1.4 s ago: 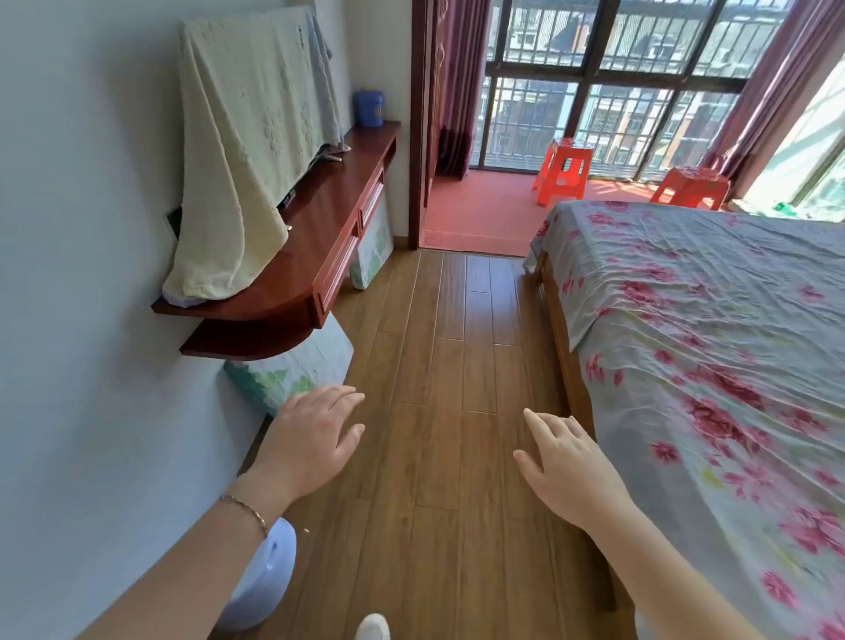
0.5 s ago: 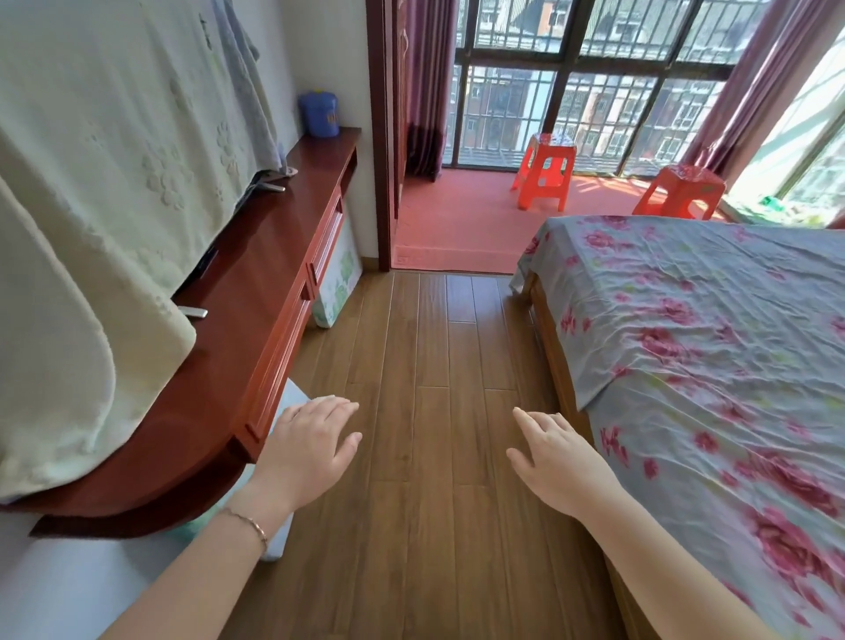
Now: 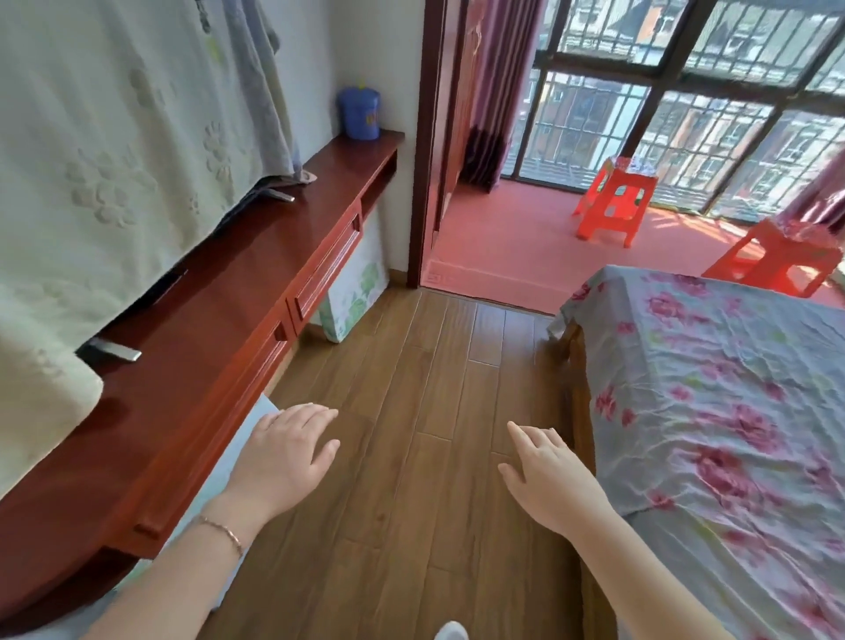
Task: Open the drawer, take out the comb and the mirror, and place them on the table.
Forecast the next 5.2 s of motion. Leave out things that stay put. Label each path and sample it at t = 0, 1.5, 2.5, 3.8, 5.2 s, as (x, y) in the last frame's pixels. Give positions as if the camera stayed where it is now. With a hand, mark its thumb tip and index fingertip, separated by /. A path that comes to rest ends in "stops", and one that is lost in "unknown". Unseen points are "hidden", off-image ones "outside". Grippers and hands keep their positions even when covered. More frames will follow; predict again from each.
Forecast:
red-fronted wooden drawer: (218, 425) (218, 425) (234, 422) (285, 426) (285, 426)
yellow hand mirror: hidden hidden hidden (256, 416) (264, 431)
left hand: (336, 439)/(336, 411) (200, 407)/(167, 407) (186, 502)/(202, 484) (328, 450)/(345, 450) (247, 493)/(241, 470)
right hand: (498, 453)/(506, 411) (258, 330)/(226, 323) (277, 377)/(269, 371) (356, 387)/(354, 396) (292, 376)/(295, 372)

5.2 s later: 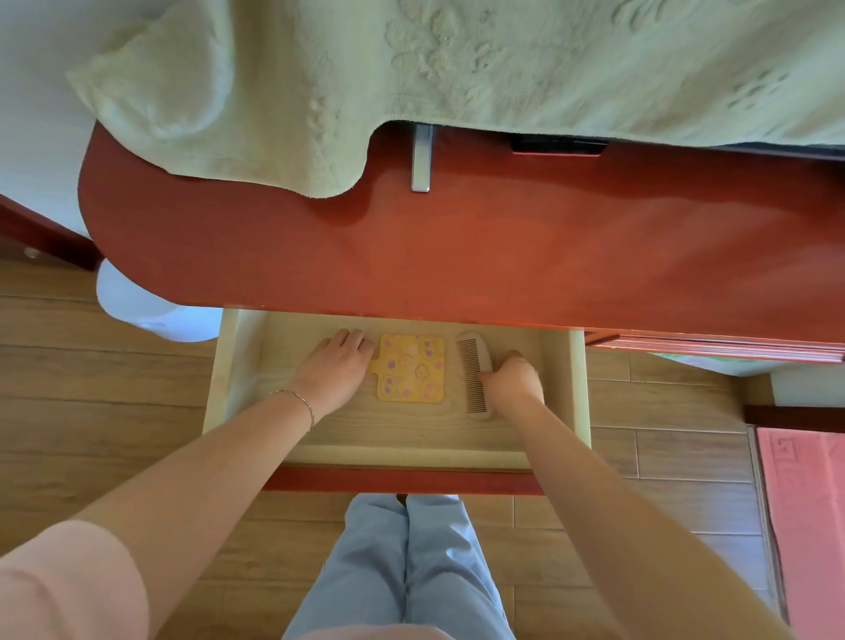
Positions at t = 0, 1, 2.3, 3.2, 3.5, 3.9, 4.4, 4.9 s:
red-fronted wooden drawer: (396, 412) (396, 412) (396, 412) (396, 412) (396, 412) (399, 399) (399, 390) (402, 357)
yellow hand mirror: (404, 367) (414, 383) (477, 210) stops
cream comb: (475, 375) (500, 399) (547, 236) stops
left hand: (322, 391)/(346, 370) (364, 369)/(374, 373) (477, 244)/(467, 239) (481, 264)/(472, 247) (436, 393)/(430, 335) (378, 505)/(389, 415) (367, 482)/(381, 390) (366, 402)/(381, 318)
right hand: (486, 374)/(497, 370) (521, 402)/(516, 395) (566, 238)/(561, 229) (526, 303)/(528, 274) (458, 429)/(469, 359) (446, 511)/(460, 413) (453, 500)/(467, 390) (463, 412)/(469, 314)

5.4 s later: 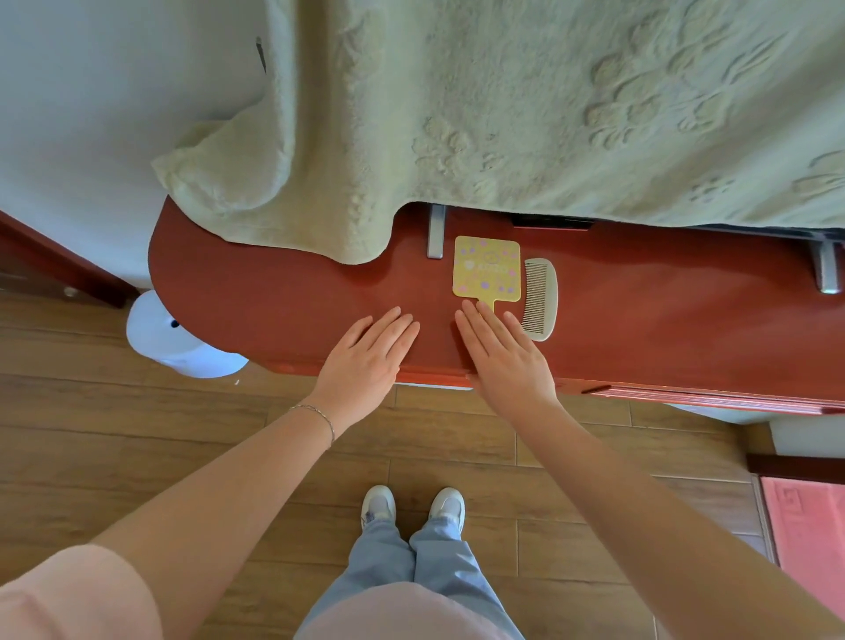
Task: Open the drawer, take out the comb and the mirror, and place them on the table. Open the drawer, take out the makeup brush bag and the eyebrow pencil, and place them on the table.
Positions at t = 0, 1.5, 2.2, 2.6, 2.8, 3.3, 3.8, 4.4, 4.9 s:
red-fronted wooden drawer: (416, 377) (511, 388) stops
red-fronted wooden drawer: (720, 400) (720, 400) (720, 400) (720, 400) (720, 400) (720, 400) (720, 400) (696, 406) (700, 446)
left hand: (389, 368)/(406, 324) (730, 559)/(738, 516) (758, 472)/(781, 427) (771, 416)/(759, 372) (727, 420)/(737, 371) (766, 424)/(760, 398) (609, 402)/(609, 403) (601, 408)/(604, 405) (625, 490)/(641, 480)
right hand: (478, 376)/(470, 315) outside outside outside outside (833, 424)/(808, 388) (763, 430)/(745, 416) (750, 428)/(754, 414) (771, 510)/(784, 502)

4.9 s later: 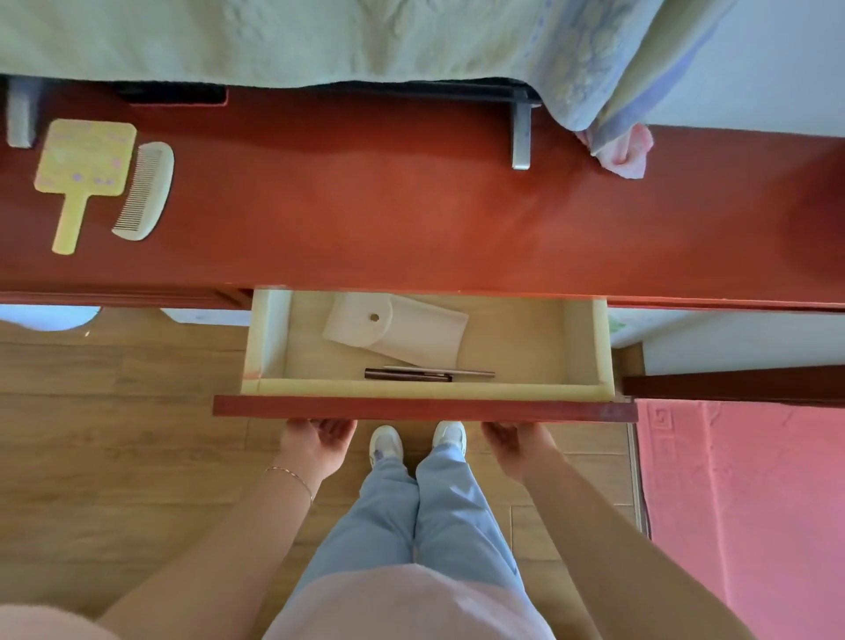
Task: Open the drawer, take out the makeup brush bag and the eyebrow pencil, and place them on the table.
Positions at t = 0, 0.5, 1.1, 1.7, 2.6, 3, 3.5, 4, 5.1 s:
red-fronted wooden drawer: (426, 359) (427, 372) (425, 378) stops
dark brown eyebrow pencil: (407, 376) (407, 376) (407, 376) (407, 399) (312, 272) (224, 185) (231, 191) stops
thin silver makeup pencil: (442, 371) (442, 371) (442, 371) (434, 393) (380, 198) (280, 188) (281, 192) stops
beige makeup brush pouch: (395, 330) (395, 330) (395, 330) (395, 330) (395, 330) (395, 330) (395, 330) (395, 330) (408, 353)
left hand: (320, 408)/(339, 396) (346, 455)/(365, 451) (392, 374)/(399, 385) (385, 399)/(388, 386) (307, 308)/(315, 307) (228, 219)/(224, 216) (237, 219)/(223, 216) (282, 234)/(283, 245) (352, 349)/(343, 333)
right hand: (492, 419)/(498, 410) (509, 459)/(501, 458) (481, 388)/(469, 387) (472, 390)/(461, 391) (389, 247)/(388, 245) (291, 218)/(291, 224) (286, 221)/(288, 233) (343, 276)/(343, 292) (462, 333)/(456, 335)

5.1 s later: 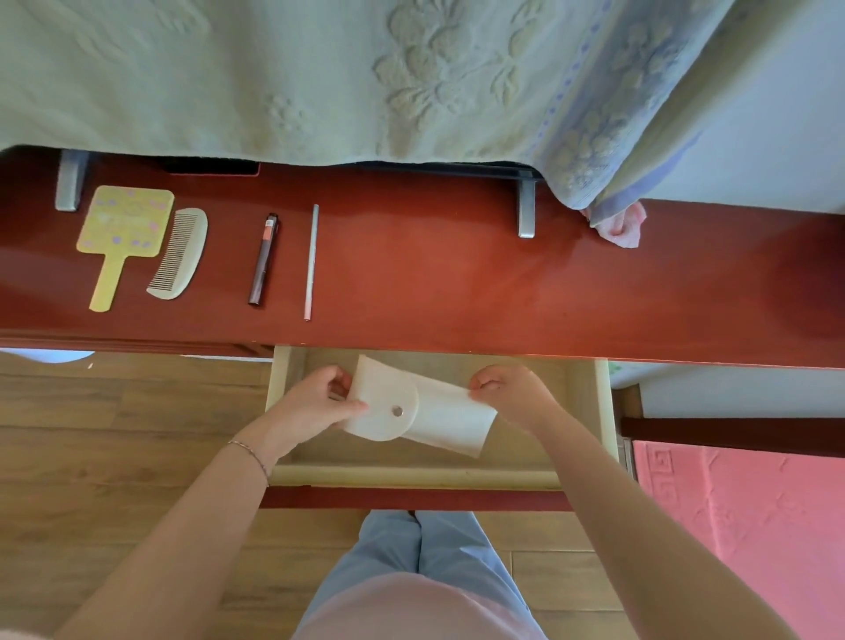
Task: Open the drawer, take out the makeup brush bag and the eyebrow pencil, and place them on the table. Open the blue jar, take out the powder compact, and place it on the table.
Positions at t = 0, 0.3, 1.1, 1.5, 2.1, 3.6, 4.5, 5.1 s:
red-fronted wooden drawer: (438, 431) (438, 431) (438, 431) (438, 431) (432, 426) (457, 347) (457, 347) hidden
beige makeup brush pouch: (420, 408) (440, 397) (406, 271) (405, 268) (402, 274) (402, 274) (402, 274) hidden
left hand: (367, 404)/(358, 388) (378, 401)/(373, 377) (377, 211)/(371, 186) (390, 215)/(377, 177) (421, 524)/(433, 428) (464, 362)/(473, 331) (835, 465)/(828, 429) outside
right hand: (472, 390)/(465, 391) (498, 379)/(493, 380) (441, 306)/(440, 299) (446, 293)/(449, 291) (469, 520)/(468, 427) (505, 361)/(510, 326) outside outside

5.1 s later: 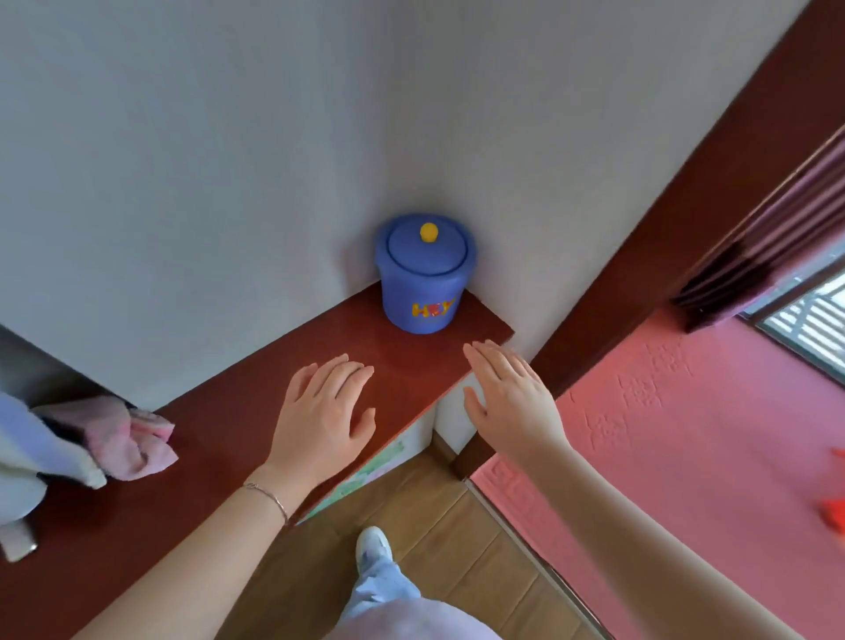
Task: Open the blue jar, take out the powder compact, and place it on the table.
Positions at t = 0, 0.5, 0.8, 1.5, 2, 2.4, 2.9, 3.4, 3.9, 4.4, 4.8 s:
blue jar lid with yellow knob: (426, 243) (426, 243) (424, 244) (472, 200) (474, 208) (463, 189) (421, 226) (421, 238) stops
round white powder compact: hidden hidden hidden hidden hidden (429, 236) (334, 304) (305, 373) (306, 378) (308, 380) (302, 369)
left hand: (366, 409)/(364, 377) (374, 327)/(369, 305) (375, 299)/(368, 281) (422, 255)/(422, 255) (431, 254)/(431, 267) (418, 216)/(422, 217) (305, 292)/(309, 280) (281, 358)/(283, 352) (277, 368)/(279, 365) (280, 375)/(279, 363) (267, 354)/(257, 349)
right hand: (473, 387)/(472, 352) (445, 263)/(449, 242) (430, 239)/(431, 233) (489, 196)/(480, 201) (491, 206)/(482, 207) (482, 191)/(476, 189) (434, 223)/(432, 219) (432, 234)/(432, 233) (431, 237)/(434, 234) (428, 245)/(434, 222) (348, 353)/(336, 323)

